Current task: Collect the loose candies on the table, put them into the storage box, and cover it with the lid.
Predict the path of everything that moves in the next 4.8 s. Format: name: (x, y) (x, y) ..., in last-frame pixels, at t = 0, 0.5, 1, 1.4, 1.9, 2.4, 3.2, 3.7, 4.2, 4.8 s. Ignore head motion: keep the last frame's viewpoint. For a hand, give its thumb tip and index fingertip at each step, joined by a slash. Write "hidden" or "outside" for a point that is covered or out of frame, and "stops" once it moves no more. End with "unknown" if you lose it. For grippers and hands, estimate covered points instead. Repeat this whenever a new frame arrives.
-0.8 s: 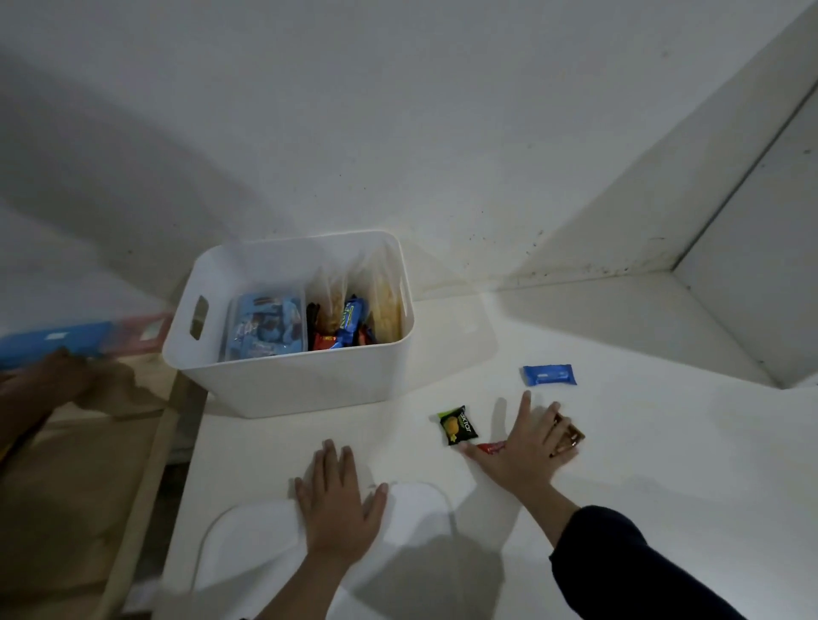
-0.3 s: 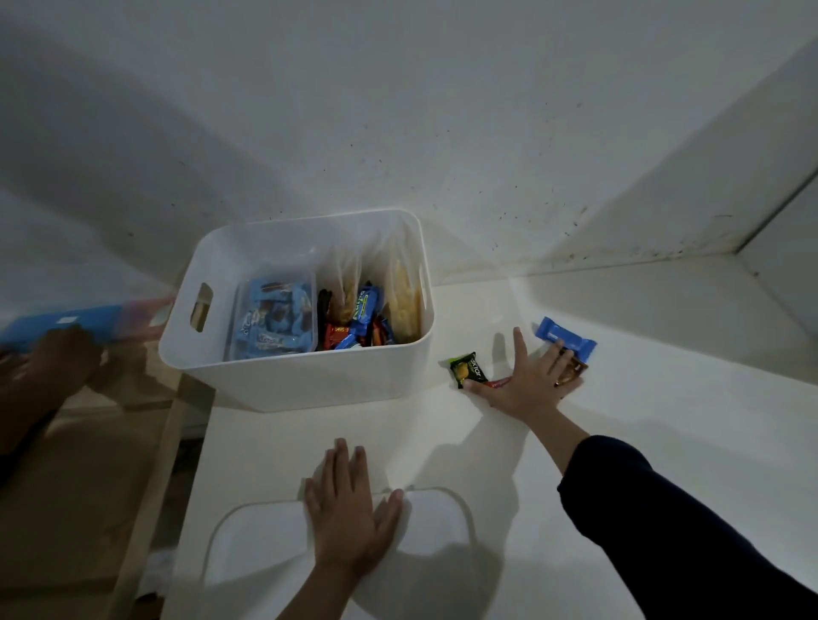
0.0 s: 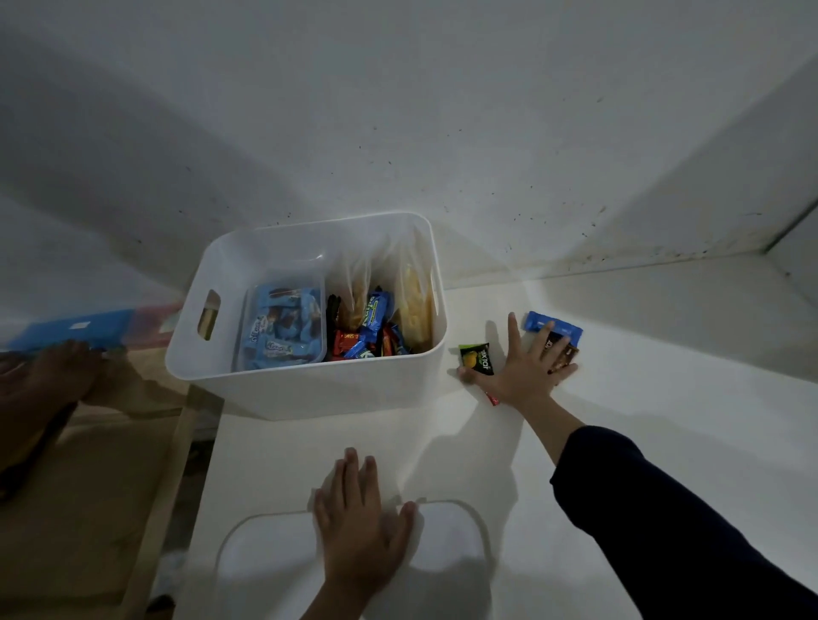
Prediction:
handful of wrapped candies: (521, 350) (508, 359) (485, 391) (476, 403) (462, 253) (350, 332) (343, 336) stops
red wrapped candy: (493, 396) hidden hidden hidden (444, 309) (370, 355) (410, 483) (358, 426) hidden hidden
white box lid: (351, 584) (351, 584) (351, 584) (351, 584) (351, 584) (351, 584) (351, 584) (351, 584) (370, 607) (341, 584)
left hand: (406, 501)/(372, 473) (406, 507)/(372, 473) (406, 500)/(372, 471) (406, 500)/(372, 471) (409, 503)/(375, 478) (325, 508)/(294, 473) (265, 592)/(215, 595) (263, 593)/(207, 596) (249, 614)/(201, 607) outside
right hand: (458, 367)/(513, 316) (486, 372)/(509, 352) (460, 418)/(488, 369) (460, 422)/(470, 403) (437, 250)/(454, 237) (356, 287)/(367, 260) (434, 483)/(421, 443) (380, 450)/(377, 426) (438, 470)/(463, 436) (445, 601)/(495, 533)

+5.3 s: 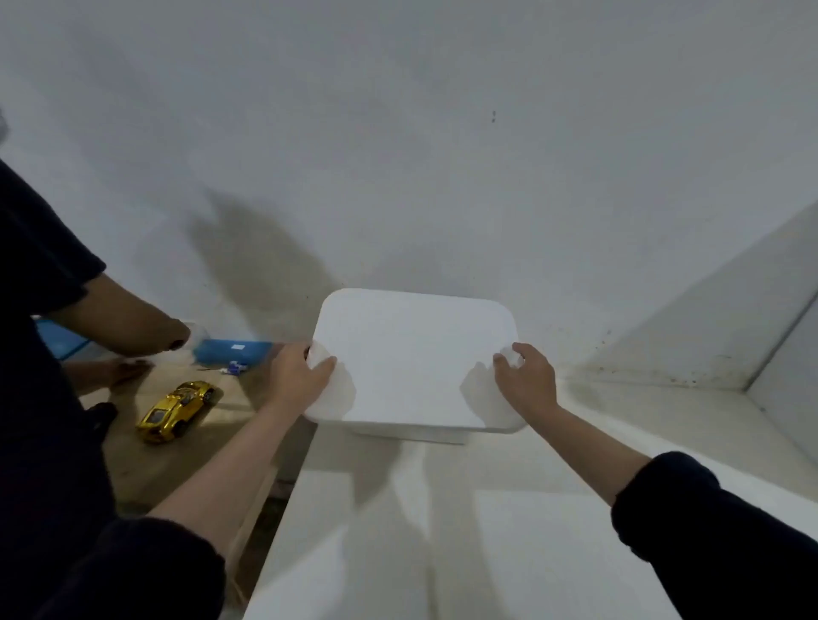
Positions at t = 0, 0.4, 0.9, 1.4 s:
white box lid: (415, 359) (415, 341) stops
left hand: (333, 358)/(317, 350) (355, 343)/(333, 331) (357, 339)/(339, 327) (364, 332)/(348, 325)
right hand: (497, 355)/(513, 346) (476, 340)/(487, 334) (473, 343)/(501, 343) (491, 342)/(503, 351)

